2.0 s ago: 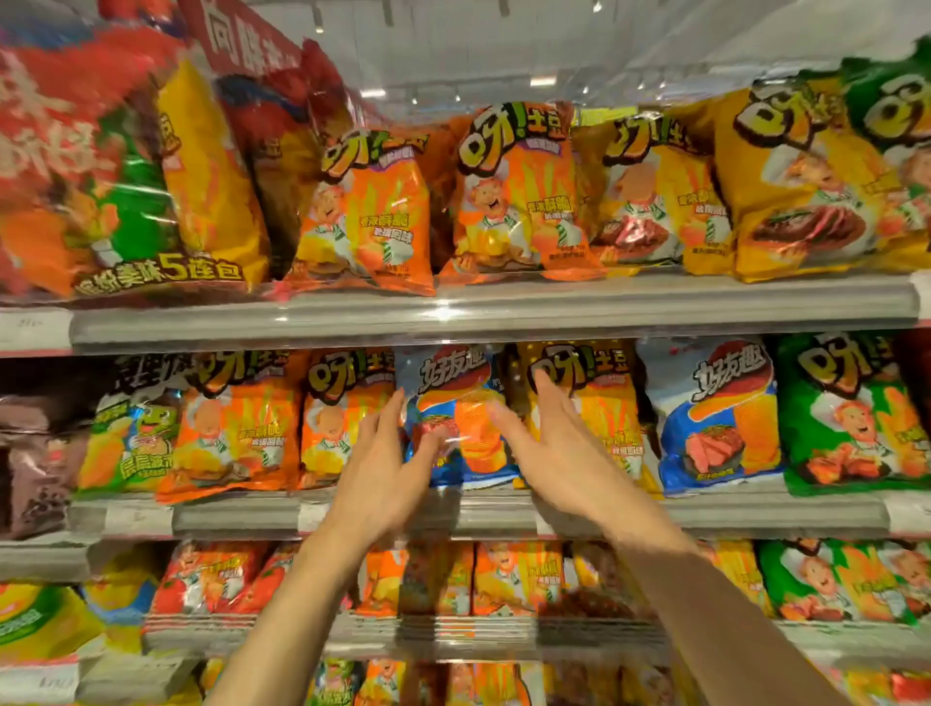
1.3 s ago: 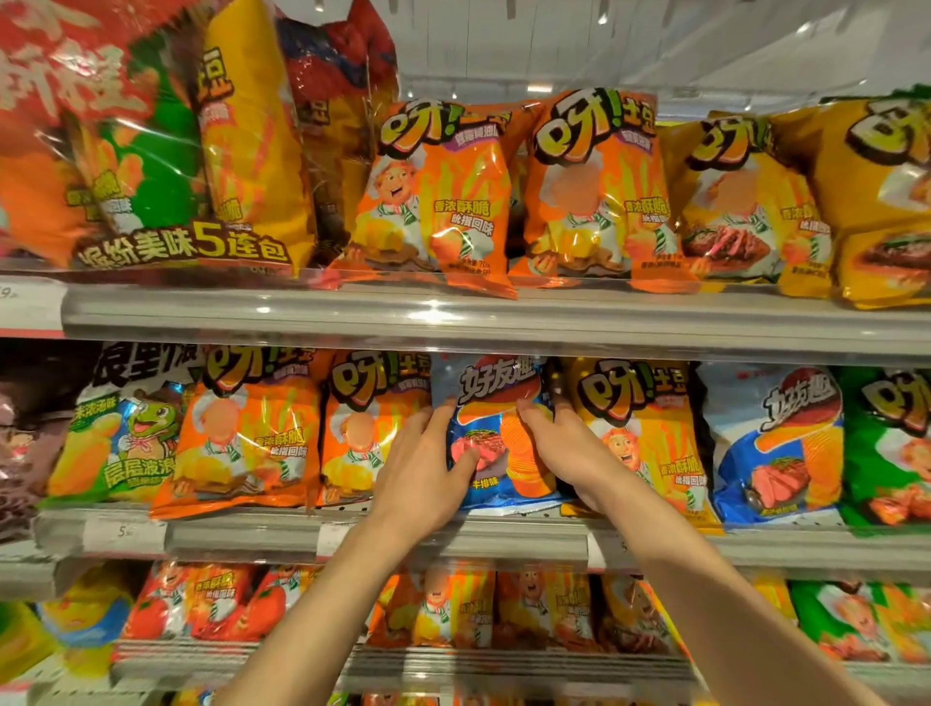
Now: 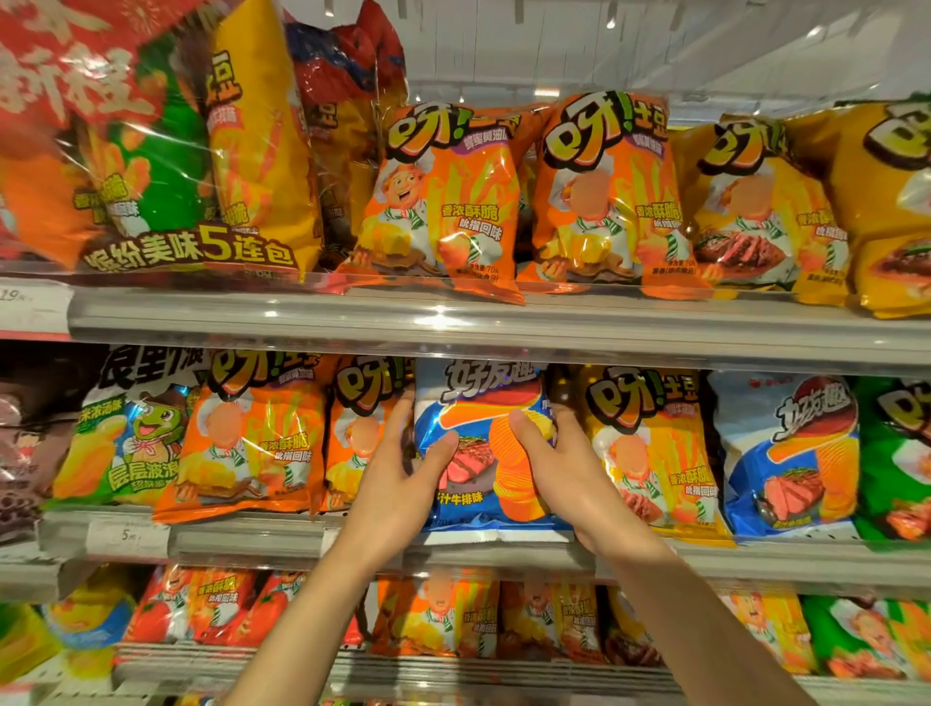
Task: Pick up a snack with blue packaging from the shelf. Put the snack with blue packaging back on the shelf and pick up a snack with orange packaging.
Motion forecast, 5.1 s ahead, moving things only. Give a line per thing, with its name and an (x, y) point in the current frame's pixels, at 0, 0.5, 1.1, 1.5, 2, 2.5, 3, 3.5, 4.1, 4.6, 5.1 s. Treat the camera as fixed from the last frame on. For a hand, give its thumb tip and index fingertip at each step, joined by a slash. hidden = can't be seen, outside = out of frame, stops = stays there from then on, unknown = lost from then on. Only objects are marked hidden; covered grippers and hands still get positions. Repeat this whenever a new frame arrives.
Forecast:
blue steak-flavor chip bag: (484, 448) (523, 484) (850, 595) outside outside outside outside outside outside outside outside
left hand: (450, 435)/(416, 384) (482, 496)/(444, 425) (817, 622)/(750, 514) outside outside outside outside outside outside outside outside
right hand: (513, 400)/(539, 393) (556, 473)/(564, 459) (889, 590)/(891, 554) outside outside outside outside outside outside outside outside

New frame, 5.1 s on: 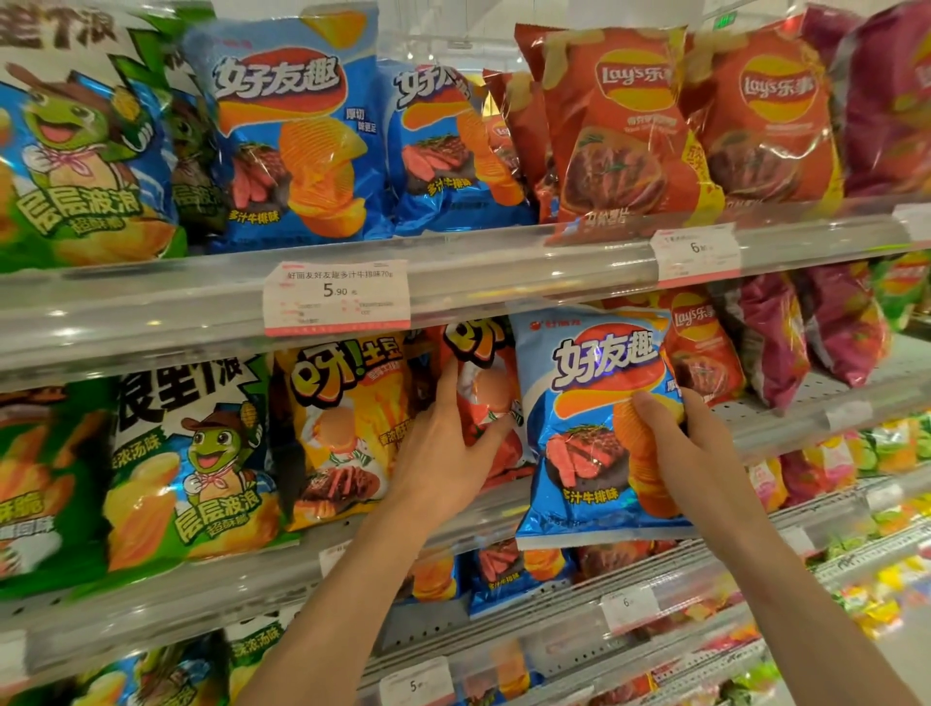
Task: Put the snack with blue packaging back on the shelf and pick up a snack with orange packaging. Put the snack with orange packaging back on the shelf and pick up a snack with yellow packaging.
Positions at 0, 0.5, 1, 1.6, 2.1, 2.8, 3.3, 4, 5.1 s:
blue steak-flavor chip bag: (601, 422) (614, 415) (588, 414) (540, 402) (484, 401) (488, 402) (487, 400) (456, 414) hidden
red-orange tomato-flavor potato stick bag: (484, 396) (482, 398) (427, 425) (330, 451) (304, 461) (300, 465) (295, 468) (280, 514) hidden
left hand: (511, 414)/(463, 346) (492, 395)/(437, 327) (408, 435)/(357, 363) (298, 466)/(240, 390) (262, 485)/(205, 407) (249, 494)/(193, 415) (248, 494)/(190, 418) (209, 565)/(162, 473) unknown
right hand: (643, 384)/(638, 382) (659, 381)/(652, 388) (629, 377)/(621, 379) (575, 362)/(586, 393) (511, 368)/(538, 339) (444, 424)/(474, 367) (460, 409)/(492, 358) (341, 484)/(351, 447) unknown

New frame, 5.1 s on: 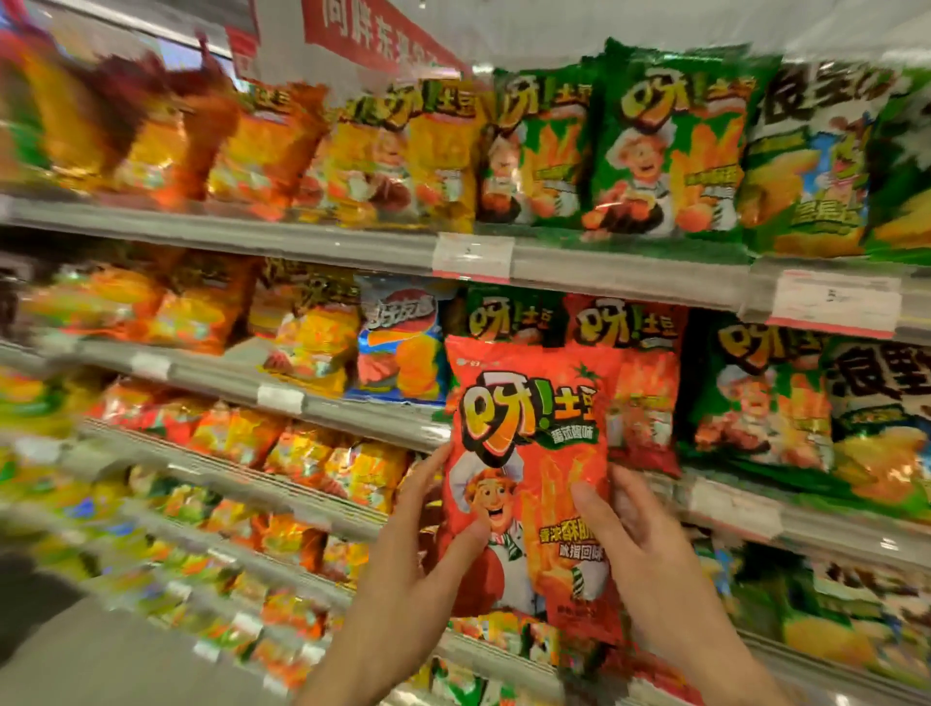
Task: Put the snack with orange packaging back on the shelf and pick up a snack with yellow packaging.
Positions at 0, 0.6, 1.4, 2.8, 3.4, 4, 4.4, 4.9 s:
red-orange tomato-flavor potato stick bag: (529, 488) (309, 411) (292, 356) (243, 346) (286, 352) (382, 339) (396, 343) (400, 344)
blue steak-flavor chip bag: (402, 341) (402, 341) (402, 341) (387, 345) (416, 384) (456, 393) (461, 393) (468, 395)
left hand: (490, 523)/(457, 437) (261, 425)/(240, 387) (250, 360)/(243, 333) (204, 344)/(196, 315) (247, 339)/(254, 315) (356, 324)/(354, 302) (370, 327)/(366, 307) (417, 373)/(421, 328)
right hand: (583, 487)/(586, 450) (333, 390)/(360, 380) (326, 340)/(362, 324) (390, 294)/(431, 301) (424, 339)/(471, 335) (461, 351)/(524, 355) (473, 353)/(524, 354) (482, 359)/(533, 349)

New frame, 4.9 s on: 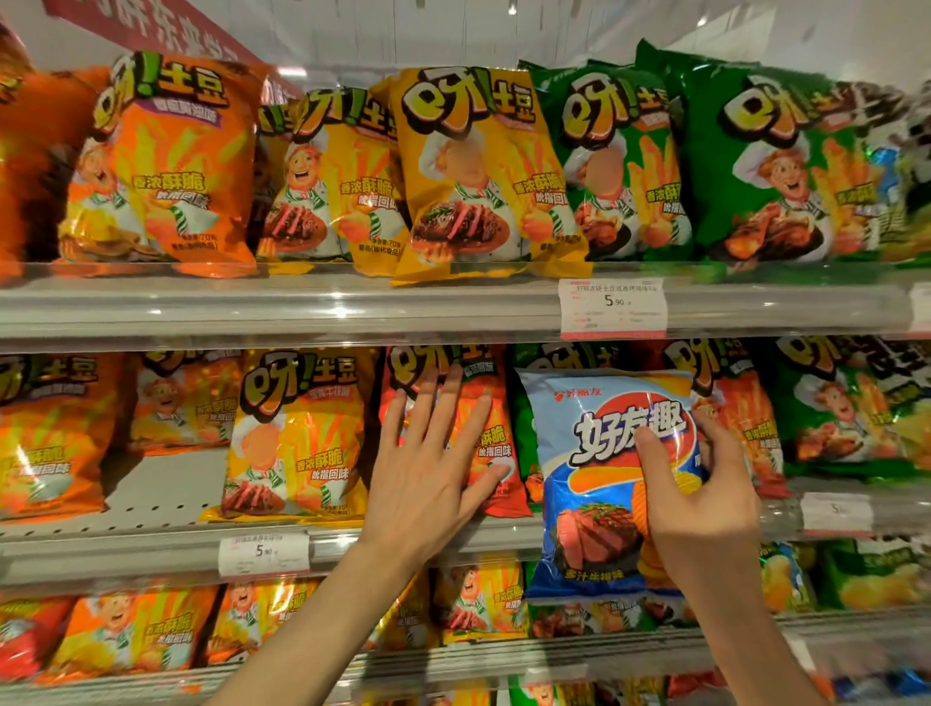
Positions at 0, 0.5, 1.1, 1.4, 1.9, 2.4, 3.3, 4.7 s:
red-orange tomato-flavor potato stick bag: (454, 426) (442, 423) (432, 425) (432, 425) (432, 425) (432, 425) hidden hidden
blue steak-flavor chip bag: (612, 483) (615, 483) (606, 482) (606, 490) (604, 531) outside outside outside
left hand: (501, 464)/(476, 399) (492, 459)/(469, 399) (527, 471)/(506, 418) (599, 520)/(537, 411) (576, 555)/(530, 432) outside/(864, 495) outside outside
right hand: (645, 437)/(685, 408) (647, 444)/(684, 415) (638, 436)/(681, 407) (638, 447)/(681, 419) (650, 552)/(708, 433) outside outside outside

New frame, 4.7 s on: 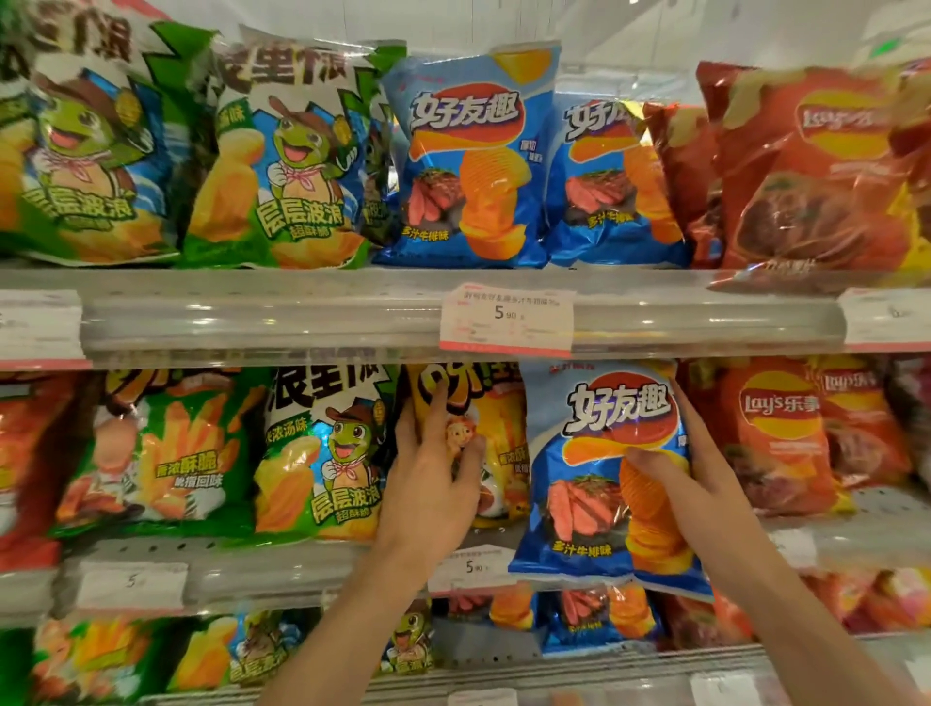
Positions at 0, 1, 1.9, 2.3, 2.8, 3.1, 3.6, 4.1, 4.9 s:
blue steak-flavor chip bag: (608, 473) (652, 487) (623, 479) (532, 448) (466, 443) (465, 445) (465, 443) (480, 449) (480, 449)
yellow steak-flavor potato stick bag: (473, 441) (484, 447) (442, 476) (342, 488) (286, 482) (283, 480) (281, 484) (329, 496) (340, 570)
left hand: (479, 434)/(443, 377) (454, 425)/(428, 369) (406, 479)/(388, 396) (300, 498)/(266, 409) (240, 494)/(202, 404) (238, 492)/(202, 404) (233, 493)/(193, 407) (259, 501)/(237, 420) (253, 585)/(245, 533)
right hand: (630, 448)/(664, 378) (677, 456)/(710, 388) (648, 450)/(677, 386) (550, 416)/(590, 348) (486, 424)/(520, 356) (430, 449)/(449, 384) (418, 446)/(452, 386) (377, 463)/(397, 420) (383, 549)/(375, 517)

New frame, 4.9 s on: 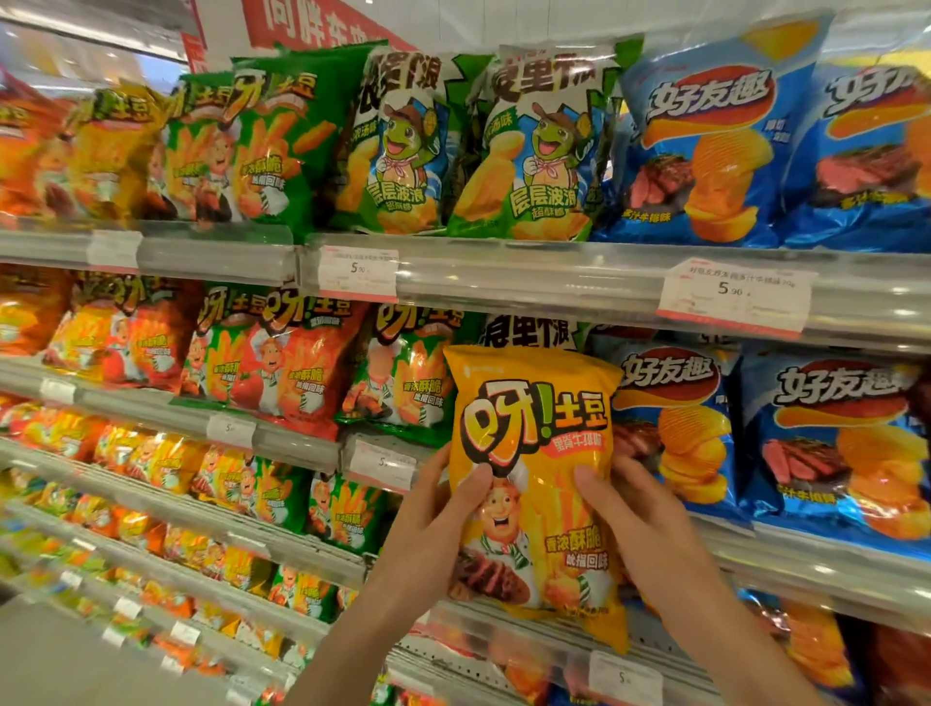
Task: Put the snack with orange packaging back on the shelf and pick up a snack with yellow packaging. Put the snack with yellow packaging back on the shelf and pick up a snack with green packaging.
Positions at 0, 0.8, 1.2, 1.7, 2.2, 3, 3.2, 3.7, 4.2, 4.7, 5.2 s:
yellow steak-flavor potato stick bag: (534, 489) (249, 469) (97, 460) outside outside (43, 320) (52, 320) stops
left hand: (486, 470)/(477, 436) (159, 456)/(170, 419) outside/(18, 419) outside outside outside outside outside outside outside outside
right hand: (582, 474)/(570, 453) (239, 452)/(273, 423) (91, 433)/(114, 417) outside/(51, 352) outside (22, 285)/(62, 298) (18, 298)/(56, 290) (4, 334)/(27, 305) outside/(12, 300) outside outside

